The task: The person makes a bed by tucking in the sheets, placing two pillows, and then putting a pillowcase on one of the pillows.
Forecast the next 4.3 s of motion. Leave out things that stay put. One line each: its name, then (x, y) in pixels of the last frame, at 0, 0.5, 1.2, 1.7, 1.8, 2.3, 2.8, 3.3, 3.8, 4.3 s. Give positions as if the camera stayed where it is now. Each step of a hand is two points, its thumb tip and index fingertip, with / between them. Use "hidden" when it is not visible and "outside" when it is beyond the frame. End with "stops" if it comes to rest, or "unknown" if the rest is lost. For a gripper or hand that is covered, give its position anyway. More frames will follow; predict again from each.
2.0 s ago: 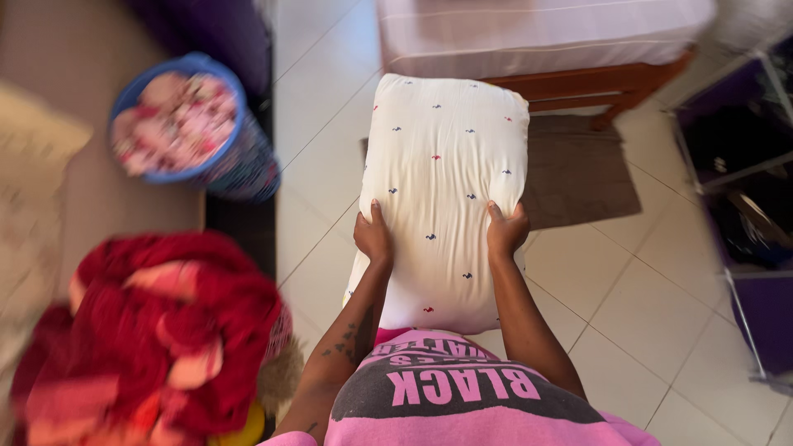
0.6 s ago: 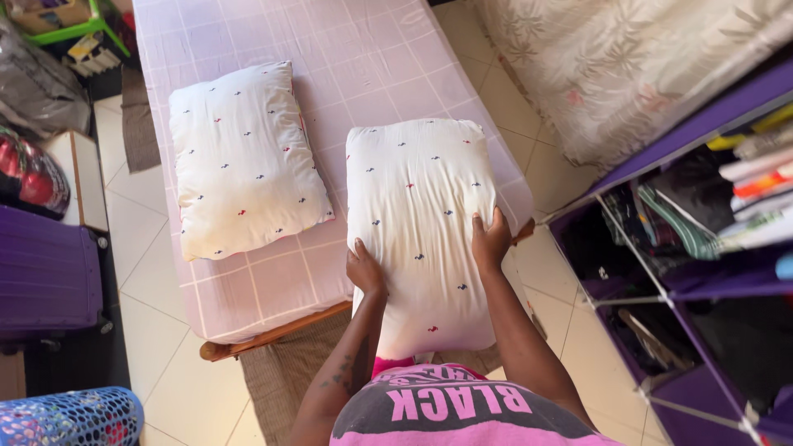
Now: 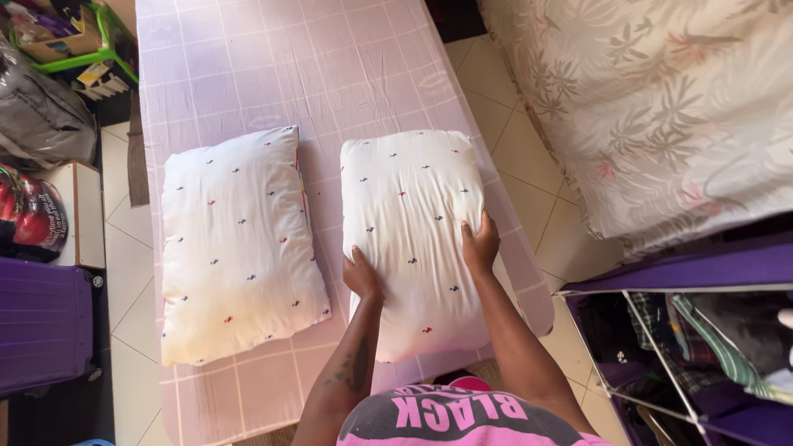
white patterned pillow: (416, 242) (408, 183) (406, 169) (413, 187) (413, 187) (413, 187) (413, 187) (413, 187) hidden hidden
left hand: (353, 249)/(358, 253) (353, 195)/(355, 202) (399, 234)/(378, 220) (395, 296)/(380, 288) (385, 319)/(371, 311) outside outside outside outside outside
right hand: (464, 224)/(481, 211) (454, 164)/(474, 149) (445, 220)/(456, 196) (406, 290)/(408, 267) (395, 310)/(397, 285) outside outside outside outside outside

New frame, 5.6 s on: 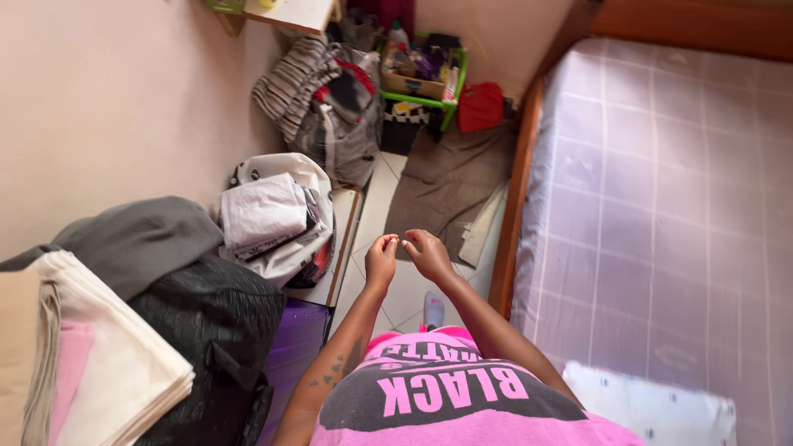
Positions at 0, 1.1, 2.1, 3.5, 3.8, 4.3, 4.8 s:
pale lilac pillowcase: (263, 213) (263, 213) (243, 195) (392, 182) (453, 233) (497, 360) (525, 384)
lilac checked pillowcase: hidden hidden hidden (412, 120) (512, 210) (579, 429) outside
left hand: (394, 240)/(397, 239) (277, 207)/(272, 211) (244, 207)/(253, 202) (361, 179)/(363, 175) (426, 218)/(431, 215) (476, 335)/(482, 326) (508, 353)/(512, 346)
right hand: (404, 242)/(409, 234) (284, 193)/(296, 166) (246, 167)/(243, 173) (437, 173)/(453, 165) (500, 254)/(519, 248) (541, 417)/(554, 408) (565, 445)/(583, 442)

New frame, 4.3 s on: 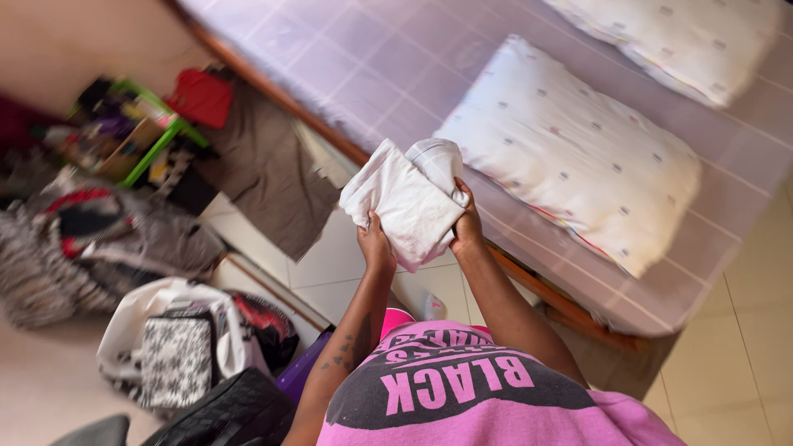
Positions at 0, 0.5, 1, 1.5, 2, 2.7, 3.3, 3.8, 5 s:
pale lilac pillowcase: (401, 204) (429, 191) (373, 127) (374, 71) (348, 76) (351, 81) (406, 72) (424, 78) (447, 135)
lilac checked pillowcase: (437, 164) (473, 150) (413, 89) (415, 38) (403, 51) (385, 58) stops
left hand: (372, 211)/(370, 203) (401, 192)/(399, 186) (347, 132)/(347, 131) (350, 69)/(350, 69) (322, 63)/(318, 67) (340, 74)/(338, 67) (392, 58)/(391, 64) (413, 64)/(422, 74) (418, 72)/(425, 64)
right hand: (453, 191)/(454, 177) (478, 184)/(483, 168) (418, 110)/(423, 97) (417, 57)/(422, 39) (408, 83)/(416, 84) (377, 88)/(381, 98) (414, 65)/(415, 61) (423, 89)/(439, 77) (486, 158)/(493, 153)

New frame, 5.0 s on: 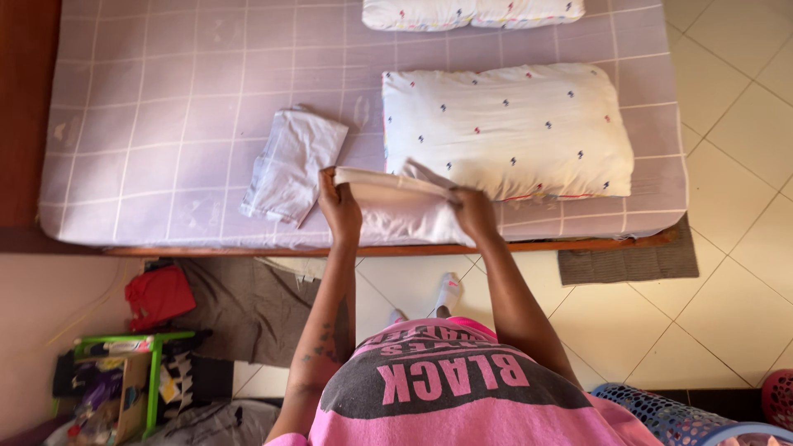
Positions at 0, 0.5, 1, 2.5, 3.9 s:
pale lilac pillowcase: (400, 204) (405, 205) (415, 171) (515, 118) (515, 118)
lilac checked pillowcase: (294, 165) (294, 165) (294, 165) (294, 165) (387, 214)
left hand: (342, 182)/(343, 172) (374, 208)/(380, 190) (417, 222)/(355, 177) (326, 191)/(327, 194) (435, 233)/(431, 224)
right hand: (446, 199)/(448, 190) (385, 224)/(380, 203) (434, 165)/(434, 152) (345, 184)/(343, 189) (433, 248)/(443, 235)

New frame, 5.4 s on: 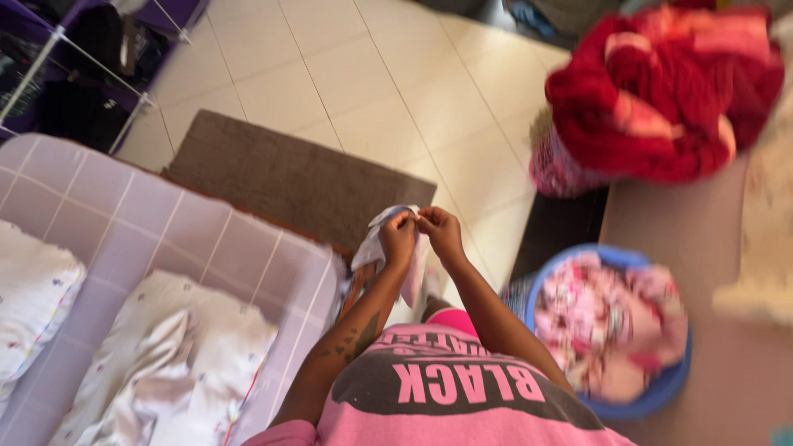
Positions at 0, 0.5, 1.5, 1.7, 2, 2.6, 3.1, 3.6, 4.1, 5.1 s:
lilac checked pillowcase: (390, 250) (394, 122) (209, 79) (192, 77) (125, 128) (87, 234) (74, 235) (95, 175) (81, 166) (112, 78)
left hand: (412, 212)/(411, 213) (365, 118)/(370, 119) (186, 100)/(184, 102) (190, 99)/(189, 100) (140, 206)/(137, 210) (116, 285)/(134, 295) (96, 187)/(99, 195) (150, 130)/(147, 132) (150, 148)/(147, 157) (116, 83)/(120, 96)
right hand: (418, 215)/(417, 214) (404, 98)/(403, 100) (210, 44)/(207, 51) (173, 57)/(170, 64) (87, 58)/(82, 64) (31, 138)/(35, 145) (30, 163)/(23, 178) (99, 181)/(106, 195) (128, 150)/(129, 154) (72, 112)/(67, 115)

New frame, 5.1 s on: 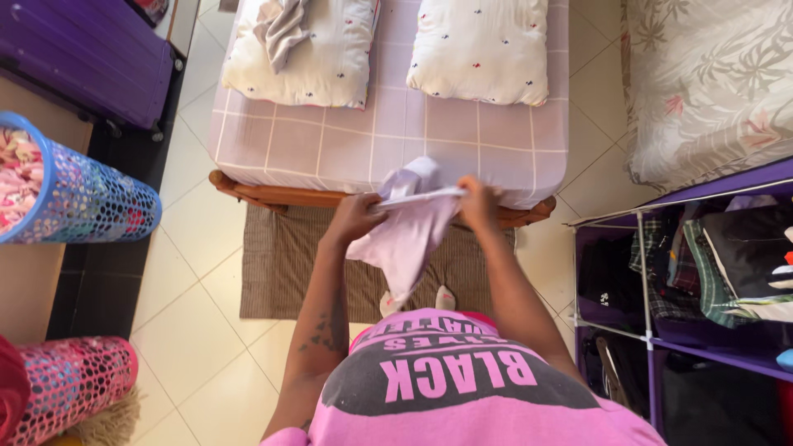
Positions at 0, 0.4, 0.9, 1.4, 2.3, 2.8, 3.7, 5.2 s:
lilac checked pillowcase: (406, 225) (433, 219) (457, 224) (395, 222) (413, 237) (412, 230) (420, 237) (394, 242)
left hand: (385, 214)/(383, 206) (340, 208)/(352, 206) (416, 200)/(425, 218) (421, 209)/(427, 209) (405, 223)/(402, 209) (346, 219)/(344, 204) (364, 230)/(371, 233) (386, 211)/(403, 211)
right hand: (458, 193)/(459, 188) (513, 191)/(513, 185) (424, 222)/(424, 215) (427, 223)/(425, 200) (458, 206)/(459, 210) (486, 201)/(484, 191) (481, 206)/(482, 215) (418, 263)/(415, 253)

